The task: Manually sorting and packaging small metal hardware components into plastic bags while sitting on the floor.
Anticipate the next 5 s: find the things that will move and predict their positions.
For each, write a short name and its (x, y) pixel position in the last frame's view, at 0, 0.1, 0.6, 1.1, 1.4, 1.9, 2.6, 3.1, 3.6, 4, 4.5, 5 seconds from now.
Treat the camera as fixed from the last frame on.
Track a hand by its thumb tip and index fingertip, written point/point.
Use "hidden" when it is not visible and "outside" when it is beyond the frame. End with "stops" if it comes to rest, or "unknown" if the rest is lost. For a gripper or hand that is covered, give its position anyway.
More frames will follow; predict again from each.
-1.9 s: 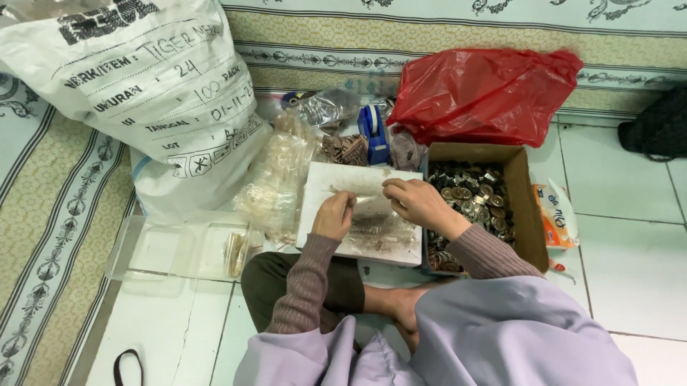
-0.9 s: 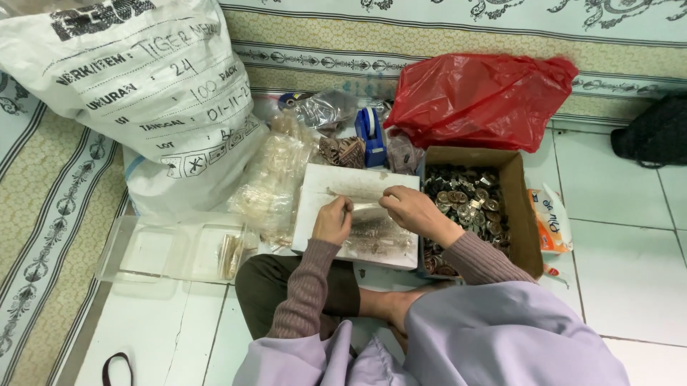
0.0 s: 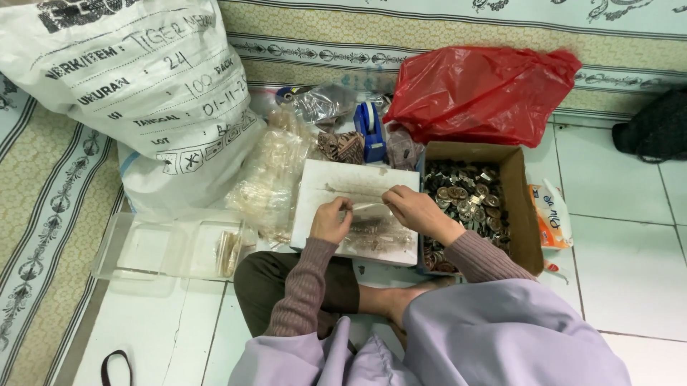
small clear plastic packet of metal hardware: (367, 213) (366, 213) (368, 211) (365, 216) (363, 218) (364, 218) (367, 225) (366, 222) (362, 227) (360, 226) (368, 213) (366, 218)
left hand: (348, 213)/(350, 209) (348, 214)/(351, 211) (357, 220)/(351, 215) (351, 221)/(351, 210) (343, 220)/(349, 215) (354, 222)/(351, 215) (359, 226)/(361, 219) (365, 228)/(365, 213) (363, 232)/(364, 221) (361, 230)/(361, 219) (352, 202)/(360, 207) (362, 201)/(354, 217)
right hand: (389, 202)/(388, 201) (390, 200)/(388, 200) (395, 200)/(383, 204) (388, 213)/(384, 206) (384, 210)/(377, 210) (387, 213)/(376, 212) (384, 223)/(377, 217) (386, 216)/(379, 216) (378, 226)/(375, 218) (373, 223)/(372, 222) (387, 196)/(383, 192) (384, 200)/(381, 201)

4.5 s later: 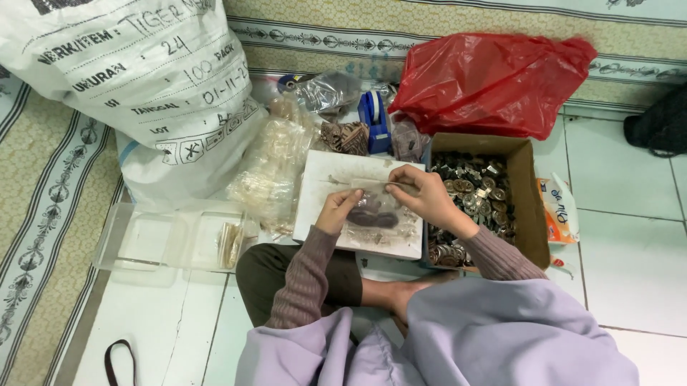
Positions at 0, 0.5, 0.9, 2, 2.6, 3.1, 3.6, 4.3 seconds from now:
small clear plastic packet of metal hardware: (372, 205) (371, 210) (368, 204) (365, 191) (372, 196) (376, 206) (378, 209) (373, 208)
left hand: (356, 193)/(364, 198) (367, 192)/(358, 208) (355, 188)/(359, 192) (367, 191)/(362, 181) (381, 196)/(378, 185) (368, 192)/(371, 190) (373, 199)/(376, 196) (364, 199)/(369, 193)
right hand: (392, 188)/(388, 183) (390, 192)/(387, 193) (430, 170)/(400, 158) (388, 184)/(389, 158) (388, 183)/(388, 162) (396, 187)/(400, 182) (396, 195)/(392, 188) (400, 198)/(384, 197)

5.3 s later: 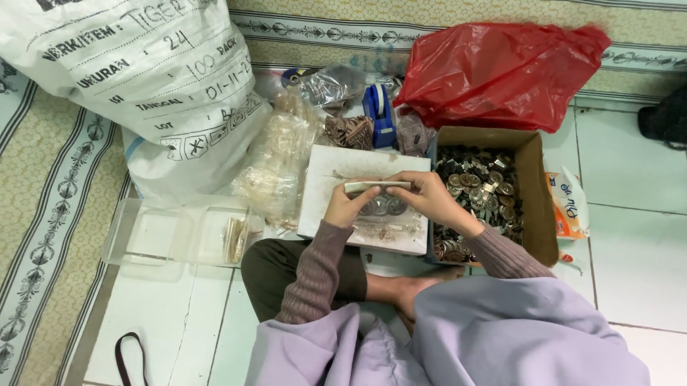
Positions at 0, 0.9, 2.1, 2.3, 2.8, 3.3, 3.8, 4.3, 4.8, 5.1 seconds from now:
small clear plastic packet of metal hardware: (379, 196) (348, 180) (357, 181) (358, 181) (357, 180) (356, 181) (356, 180) (353, 178) (359, 190) (365, 197)
left hand: (384, 191)/(379, 184) (346, 175)/(342, 176) (356, 179)/(353, 181) (355, 180)/(352, 181) (355, 179)/(352, 181) (355, 180)/(351, 181) (354, 179)/(350, 181) (349, 176)/(348, 179) (361, 182)/(358, 189) (365, 186)/(367, 197)
right hand: (390, 190)/(384, 184) (402, 145)/(404, 142) (393, 120)/(396, 123) (393, 124)/(401, 126) (395, 141)/(400, 145) (396, 142)/(397, 149) (392, 141)/(393, 139) (379, 165)/(380, 161) (371, 191)/(370, 184) (377, 194)/(376, 187)

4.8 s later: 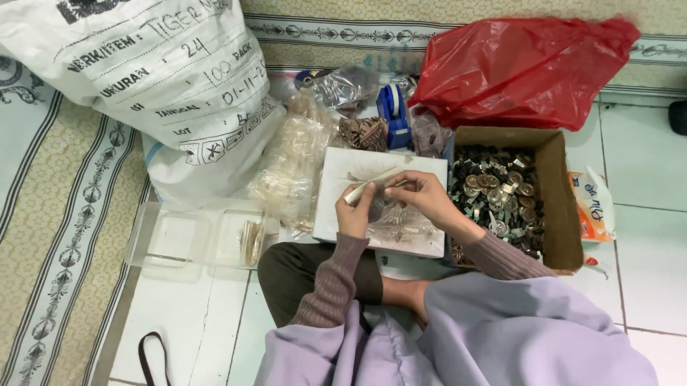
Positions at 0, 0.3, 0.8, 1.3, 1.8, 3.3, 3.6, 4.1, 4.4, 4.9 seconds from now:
small clear plastic packet of metal hardware: (375, 193) (381, 201) (387, 204) (381, 202) (379, 205) (266, 214) (210, 227) (223, 227) (238, 228) (242, 231)
left hand: (376, 184)/(374, 191) (381, 189)/(383, 200) (387, 190)/(388, 203) (375, 189)/(380, 201) (376, 194)/(379, 203) (267, 215)/(264, 211) (207, 229)/(206, 227) (224, 231)/(222, 232) (237, 229)/(229, 227) (233, 231)/(241, 228)
right hand: (386, 194)/(385, 187) (393, 198)/(392, 191) (393, 195)/(395, 191) (388, 199)/(411, 198) (385, 202)/(386, 188) (283, 197)/(278, 194) (232, 203)/(226, 196) (250, 223)/(242, 217) (257, 223)/(252, 217) (259, 220)/(253, 217)

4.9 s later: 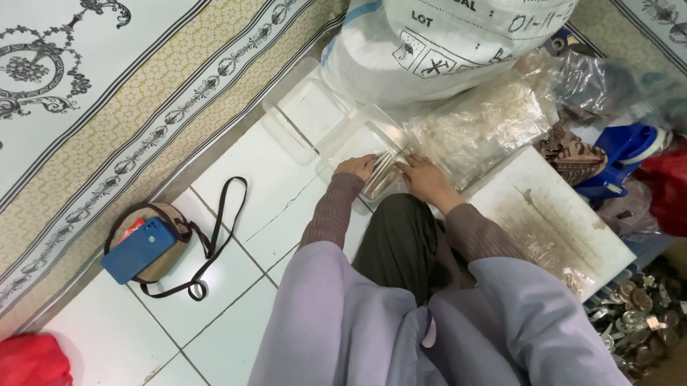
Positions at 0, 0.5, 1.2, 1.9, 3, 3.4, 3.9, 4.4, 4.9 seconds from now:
brown patterned batik cloth: (572, 157) (572, 157) (572, 157) (577, 163) (551, 265) (553, 257) (523, 240) (563, 279) (555, 287)
left hand: (370, 162)/(373, 160) (369, 163)/(374, 150) (472, 162)/(474, 144) (562, 199)/(567, 182) (568, 246)/(563, 241) (547, 233)/(546, 234) (536, 241)/(531, 234) (574, 291)/(572, 268) (580, 290)/(565, 294)
right hand: (403, 173)/(397, 163) (404, 175)/(402, 157) (484, 181)/(492, 163) (564, 176)/(566, 177) (588, 241)/(563, 251) (594, 264)/(577, 264) (634, 281)/(608, 265) (620, 299)/(608, 288) (638, 290)/(599, 298)

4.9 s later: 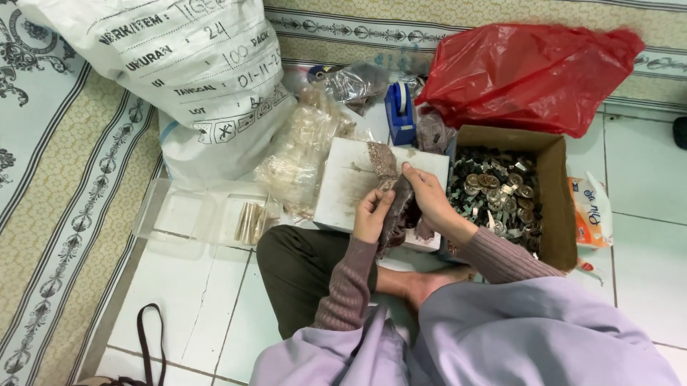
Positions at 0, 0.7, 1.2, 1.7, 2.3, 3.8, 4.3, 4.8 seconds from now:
brown patterned batik cloth: (397, 204) (400, 200) (394, 209) (395, 199) (382, 206) (408, 202) (369, 206) (335, 203)
left hand: (391, 192)/(392, 202) (388, 202)/(378, 184) (369, 195)/(374, 201) (362, 192)/(375, 201) (365, 187)/(378, 199) (390, 207)/(374, 220) (335, 191)/(340, 188) (291, 207)/(295, 199)
right hand: (407, 166)/(398, 187) (417, 174)/(410, 180) (411, 167)/(407, 185) (417, 170)/(413, 181) (399, 199)/(380, 177) (434, 145)/(433, 165) (440, 148)/(411, 156) (452, 143)/(387, 169)

